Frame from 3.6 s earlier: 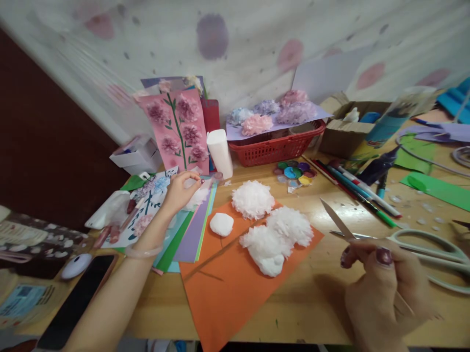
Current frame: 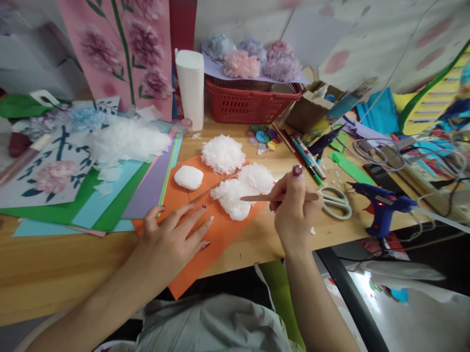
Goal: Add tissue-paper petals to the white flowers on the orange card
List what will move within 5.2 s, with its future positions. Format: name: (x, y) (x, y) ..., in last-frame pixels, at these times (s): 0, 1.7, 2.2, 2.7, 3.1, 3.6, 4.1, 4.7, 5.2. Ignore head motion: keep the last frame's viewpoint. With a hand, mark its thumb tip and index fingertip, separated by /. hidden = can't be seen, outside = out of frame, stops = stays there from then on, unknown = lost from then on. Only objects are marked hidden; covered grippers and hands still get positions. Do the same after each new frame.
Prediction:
pointed wooden craft stick: (276, 198) (298, 209) (284, 217) (286, 216) (288, 215) (290, 213) (292, 214) (279, 235) (267, 223)
small white tissue piece: hidden hidden hidden (145, 114) (97, 111) (93, 133) (173, 182) (240, 211) hidden
right hand: (296, 166)/(272, 203) (343, 193)/(306, 225) (293, 206)/(287, 228) unknown

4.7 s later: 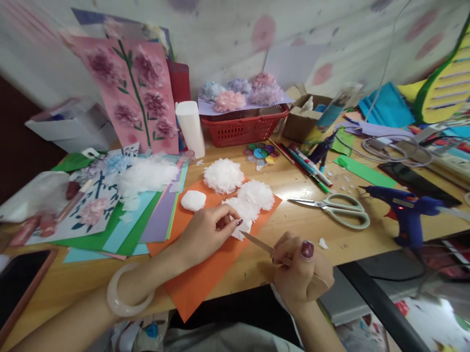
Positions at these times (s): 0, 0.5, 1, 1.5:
pointed wooden craft stick: (272, 250) (263, 239) (248, 229) (272, 237)
left hand: (237, 220)/(239, 224) (220, 231)/(215, 219) (220, 239)/(204, 213) (221, 241)/(204, 214)
right hand: (302, 242)/(273, 263) (277, 235)/(260, 247) (256, 230)/(250, 246) (302, 225)/(276, 249)

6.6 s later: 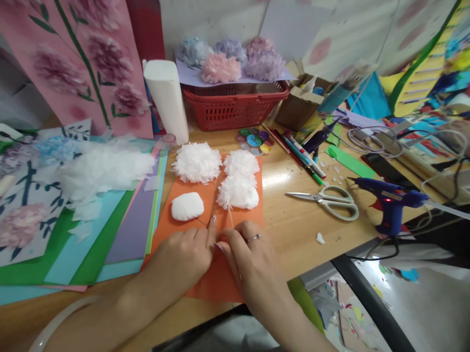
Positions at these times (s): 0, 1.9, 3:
pointed wooden craft stick: (233, 224) (291, 226) (259, 235)
small white tissue piece: hidden (85, 220) (241, 207)
left hand: (198, 237)/(214, 222) (73, 221)/(76, 227) (237, 241)/(231, 242)
right hand: (222, 240)/(221, 242) (306, 238)/(286, 245) (267, 242)/(253, 256)

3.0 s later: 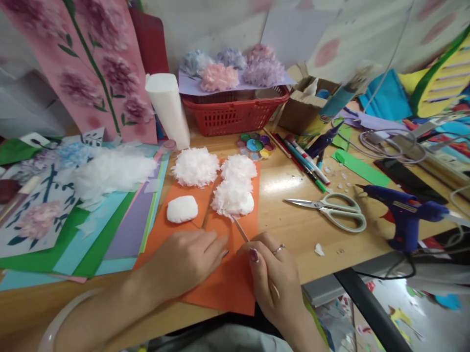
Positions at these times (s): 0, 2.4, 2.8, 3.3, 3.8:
pointed wooden craft stick: (248, 242) (275, 247) (273, 285) (253, 245) (249, 248)
small white tissue piece: hidden (97, 215) (220, 231) (233, 222) (229, 222)
left hand: (225, 246)/(222, 247) (82, 220)/(93, 222) (210, 230)/(214, 237) (223, 215)/(220, 223) (229, 256)/(215, 269)
right hand: (254, 249)/(241, 262) (290, 259)/(270, 269) (314, 311)/(272, 318) (263, 252)/(252, 273) (259, 255)/(251, 279)

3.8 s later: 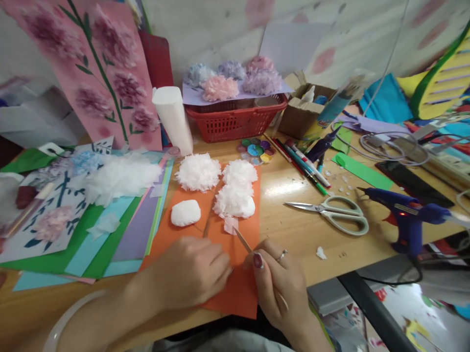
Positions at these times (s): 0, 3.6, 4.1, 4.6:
small white tissue piece: hidden hidden (139, 178) (190, 230)
left hand: (231, 258)/(217, 271) (136, 180)/(132, 160) (127, 172)/(108, 146) (183, 220)/(185, 185)

